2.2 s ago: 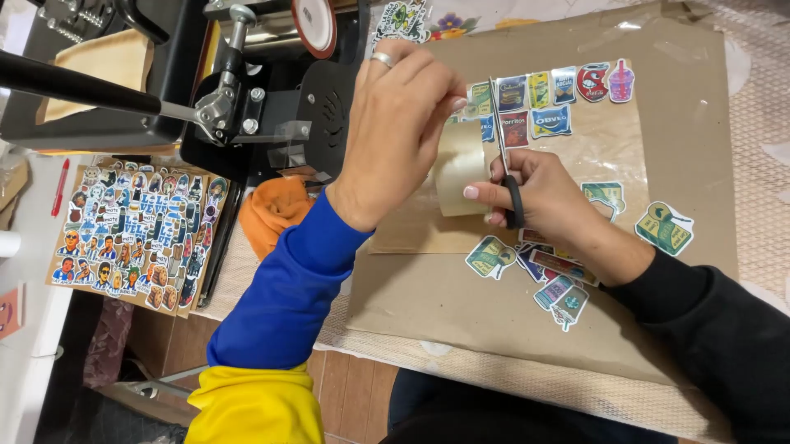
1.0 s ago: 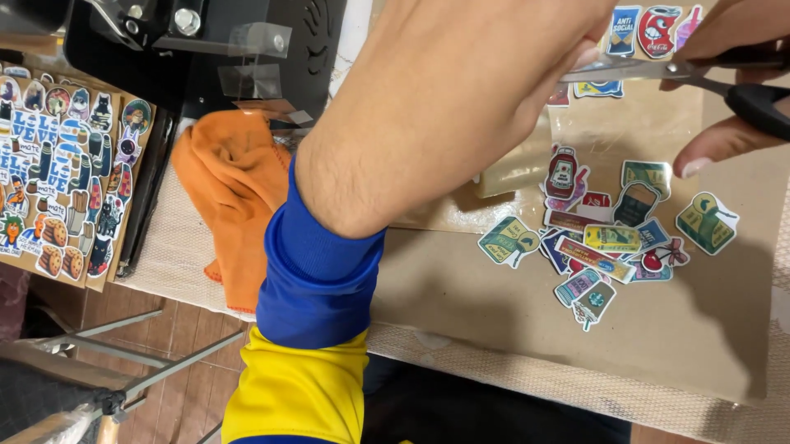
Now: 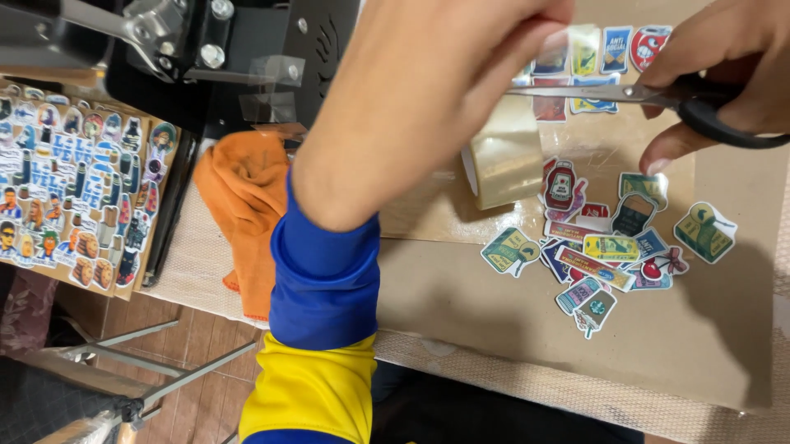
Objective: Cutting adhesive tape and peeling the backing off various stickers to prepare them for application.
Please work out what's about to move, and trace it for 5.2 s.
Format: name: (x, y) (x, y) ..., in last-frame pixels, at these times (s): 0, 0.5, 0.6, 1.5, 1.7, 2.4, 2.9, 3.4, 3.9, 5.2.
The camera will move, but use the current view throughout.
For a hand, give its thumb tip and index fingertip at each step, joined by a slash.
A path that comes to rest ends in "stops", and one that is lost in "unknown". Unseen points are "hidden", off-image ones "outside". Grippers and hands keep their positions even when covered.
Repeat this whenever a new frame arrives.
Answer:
black-handled scissors: (660, 96) (639, 103) (640, 102) (631, 100) (626, 94) (671, 55) (545, 140) (558, 133) (668, 80) (628, 66)
roll of clear packing tape: (504, 154) (504, 154) (504, 154) (504, 154) (504, 154) (504, 154) (487, 146) (487, 143) (485, 124) (488, 135)
right hand: (651, 171)/(647, 104) (640, 164)/(635, 113) (637, 167)/(633, 109) (628, 159)/(627, 103) (625, 143)/(631, 82) (655, 95)/(678, 44) (486, 185)/(530, 161) (502, 170)/(547, 152) (659, 163)/(658, 75) (628, 132)/(628, 64)

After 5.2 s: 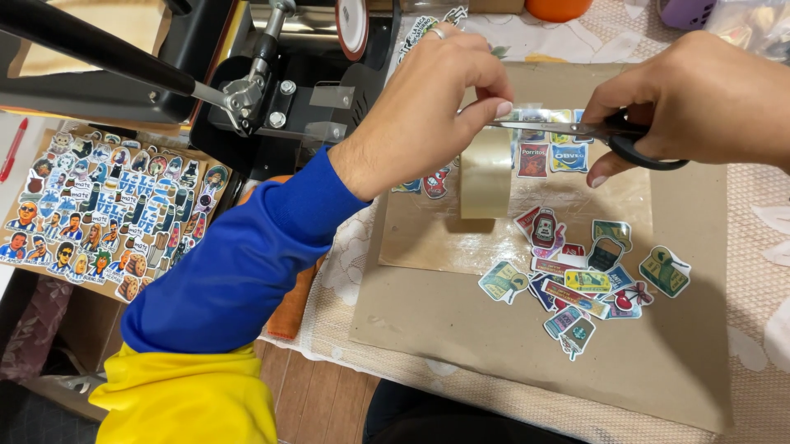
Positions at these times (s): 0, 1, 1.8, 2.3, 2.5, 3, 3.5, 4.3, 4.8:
black-handled scissors: (592, 131) (610, 134) (579, 135) (572, 141) (573, 145) (573, 141) (569, 141) (582, 140) (585, 141)
left hand: (508, 103)/(500, 105) (492, 120)/(528, 31) (496, 116)/(527, 27) (377, 68)/(363, 35) (363, 63)/outside (360, 76)/outside (363, 62)/outside (213, 176)/(209, 178) (222, 151)/(214, 160)
right hand: (596, 178)/(593, 129) (611, 185)/(613, 125) (584, 180)/(580, 139) (578, 182)/(579, 138) (582, 185)/(581, 140) (580, 181)/(581, 136) (579, 174)/(579, 138) (587, 185)/(590, 139) (589, 184)/(590, 139)

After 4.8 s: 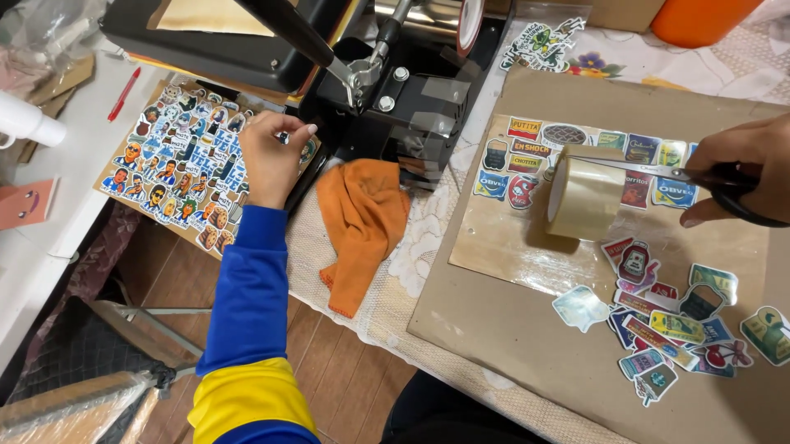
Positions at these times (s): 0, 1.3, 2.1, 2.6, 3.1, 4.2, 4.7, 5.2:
left hand: (315, 125)/(306, 132) (618, 182)/(619, 159) (619, 153)/(613, 152) (618, 154)/(613, 158) (618, 153)/(614, 156) (331, 164)/(269, 106) (328, 145)/(253, 104) (324, 139)/(235, 110)
right hand: (684, 223)/(696, 175) (705, 207)/(710, 181) (676, 233)/(682, 184) (670, 224)/(667, 170) (669, 226)/(668, 172) (672, 219)/(675, 174) (680, 222)/(684, 180) (678, 220)/(682, 178)

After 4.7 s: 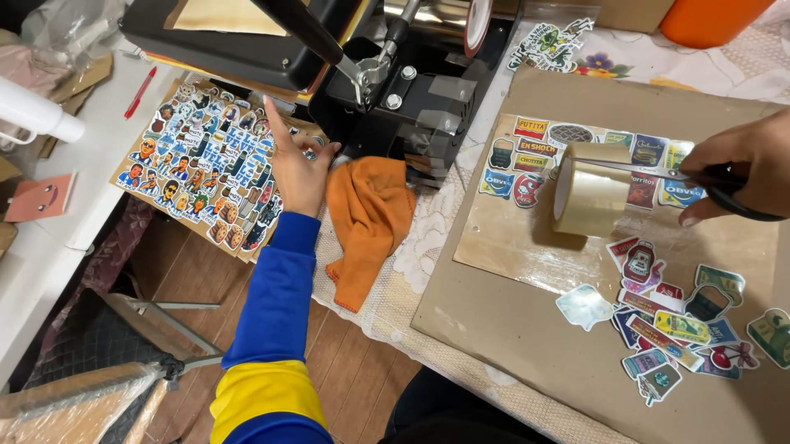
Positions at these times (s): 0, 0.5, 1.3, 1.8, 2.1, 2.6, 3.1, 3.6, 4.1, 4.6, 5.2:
black-handled scissors: (691, 176) (693, 178) (677, 177) outside outside outside stops
roll of clear packing tape: (590, 195) (590, 195) (589, 201) (592, 190) (596, 191) (593, 188) (593, 189) (593, 189) (596, 191) (591, 195) outside
left hand: (334, 143)/(261, 102) (330, 138)/(244, 108) (609, 176)/(608, 158) (602, 175)/(599, 176) (605, 174)/(602, 173) (597, 169)/(598, 168) (601, 167)/(601, 166) (602, 168)/(602, 167) (606, 170)/(605, 169) (611, 178)/(608, 147) (637, 213)/(643, 195)
right hand: (683, 223)/(688, 181) (681, 220)/(685, 178) (682, 206)/(688, 178) outside outside (616, 178)/(639, 161) (615, 173)/(636, 162) (614, 173)/(638, 160) (616, 174)/(625, 169) (595, 215)/(598, 202) outside

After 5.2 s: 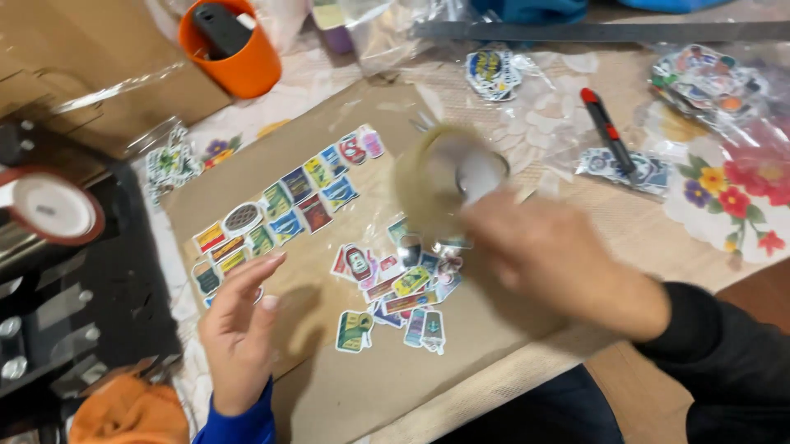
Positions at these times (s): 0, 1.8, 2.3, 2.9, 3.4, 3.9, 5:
left hand: (272, 294)/(276, 267) outside/(649, 435) outside (288, 189)/(283, 216) (295, 212)/(234, 201) outside (351, 301)/(349, 293)
right hand: (498, 242)/(468, 216) (386, 180)/(397, 162) unknown

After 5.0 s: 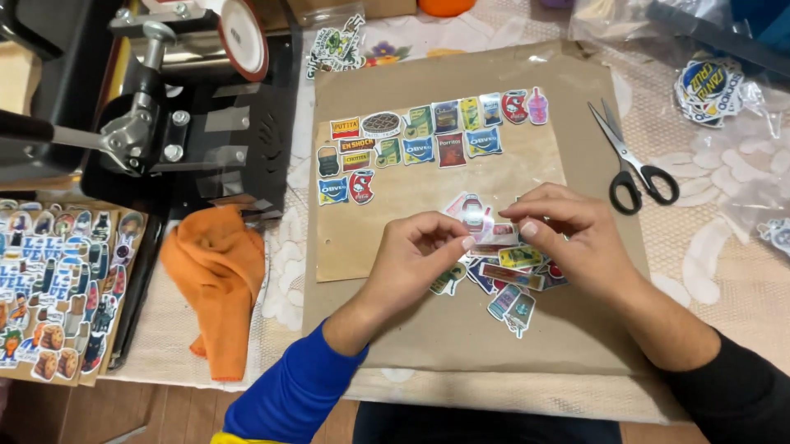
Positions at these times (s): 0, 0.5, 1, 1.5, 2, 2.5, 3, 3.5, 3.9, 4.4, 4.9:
small strip of clear tape: (494, 231) (485, 241) (497, 248) (490, 249) (489, 243) (490, 247) (490, 248) (495, 249) (489, 248) (491, 253) (482, 228)
left hand: (472, 243)/(472, 236) (467, 238)/(471, 234) (478, 267)/(475, 253) (468, 257)/(474, 255) (466, 247)/(465, 242) (472, 253)/(474, 217) (467, 255)/(477, 243) (464, 255)/(480, 241) (467, 249)/(473, 241) (487, 262)/(483, 245) (467, 240)/(471, 229)
right hand: (518, 222)/(507, 212) (505, 243)/(504, 238) (519, 254)/(510, 256) (513, 258)/(504, 252) (504, 270)/(509, 239) (508, 257)/(509, 248) (512, 256)/(506, 252) (506, 262)/(509, 250) (507, 256)/(510, 250) (499, 261)/(499, 256) (638, 197)/(643, 164)

